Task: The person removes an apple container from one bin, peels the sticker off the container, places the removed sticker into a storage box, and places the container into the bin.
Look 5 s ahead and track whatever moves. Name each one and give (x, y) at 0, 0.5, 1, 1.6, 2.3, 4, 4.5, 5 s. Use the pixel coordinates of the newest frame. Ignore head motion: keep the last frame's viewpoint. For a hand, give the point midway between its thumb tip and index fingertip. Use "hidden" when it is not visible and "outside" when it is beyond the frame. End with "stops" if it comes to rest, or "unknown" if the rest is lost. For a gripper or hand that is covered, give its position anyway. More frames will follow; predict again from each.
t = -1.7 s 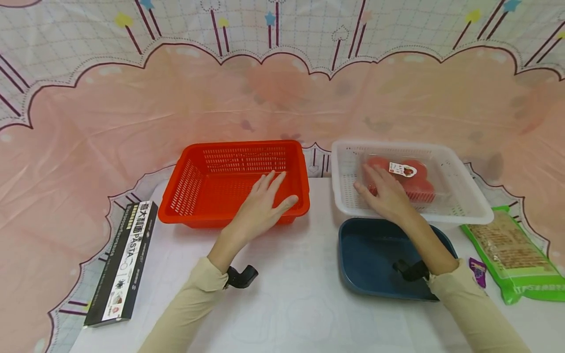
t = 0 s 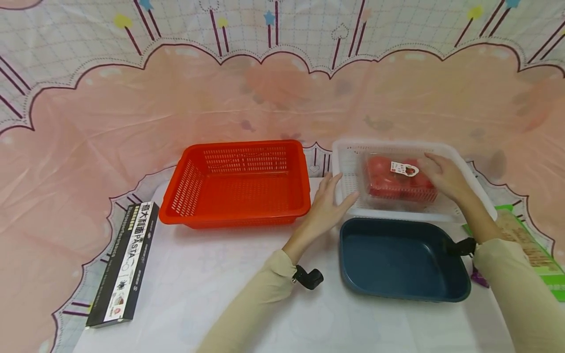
white printed fruit sticker: (404, 170) (404, 170) (404, 170) (404, 170) (404, 170) (398, 161) (398, 161) (392, 163)
right hand: (414, 156) (428, 161) (426, 169) (421, 169) (422, 166) (429, 149) (428, 147) (423, 149)

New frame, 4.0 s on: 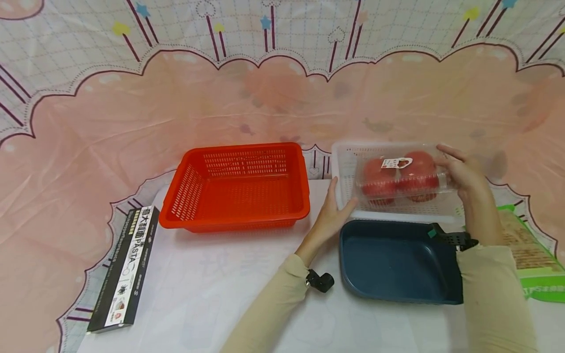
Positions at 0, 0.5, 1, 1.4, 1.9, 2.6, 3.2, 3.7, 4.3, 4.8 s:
clear plastic container of red fruit: (401, 176) (401, 177) (396, 175) (393, 169) (396, 168) (395, 167) (392, 165) (390, 164) (383, 162) (364, 161)
white printed fruit sticker: (396, 163) (396, 162) (390, 165) (391, 158) (397, 154) (396, 154) (393, 152) (391, 150) (385, 147) (366, 146)
left hand: (340, 186) (340, 186) (339, 186) (340, 186) (340, 187) (333, 178) (350, 144) (354, 146) (347, 139) (326, 139)
right hand: (428, 150) (427, 148) (422, 150) (425, 148) (430, 151) (429, 151) (425, 149) (424, 146) (419, 147) (400, 148)

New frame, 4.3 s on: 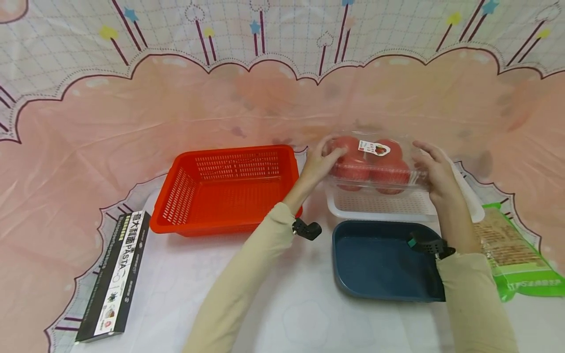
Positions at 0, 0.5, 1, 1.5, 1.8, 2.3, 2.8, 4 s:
clear plastic container of red fruit: (373, 163) (354, 162) (334, 165) (324, 175) (317, 182) (300, 192) (281, 217) (250, 281)
white printed fruit sticker: (374, 148) (356, 147) (337, 150) (326, 161) (319, 167) (301, 180) (282, 204) (249, 267)
left hand: (337, 141) (317, 141) (296, 144) (283, 155) (275, 162) (254, 177) (233, 207) (201, 275)
right hand: (407, 148) (389, 149) (371, 152) (363, 160) (356, 167) (342, 179) (325, 204) (290, 263)

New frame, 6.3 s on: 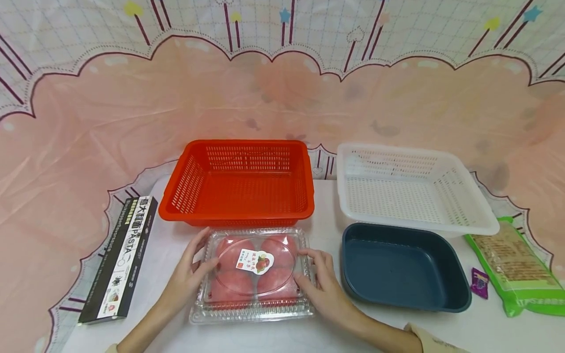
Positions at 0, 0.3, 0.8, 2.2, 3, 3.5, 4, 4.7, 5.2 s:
right hand: (289, 262) (287, 259) (256, 256) (236, 252) (237, 254) (238, 255) (241, 256) stops

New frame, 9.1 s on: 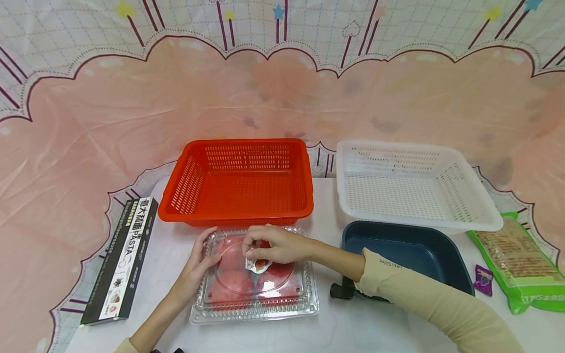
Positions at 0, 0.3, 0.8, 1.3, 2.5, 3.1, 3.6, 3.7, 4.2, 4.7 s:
white printed fruit sticker: (258, 264) (258, 263) (258, 263) (258, 263) (271, 262) (322, 258) (377, 262) stops
right hand: (242, 256) (242, 257) (242, 257) (243, 257) (254, 257) (306, 253) (361, 255) (363, 255) (363, 263) (361, 262)

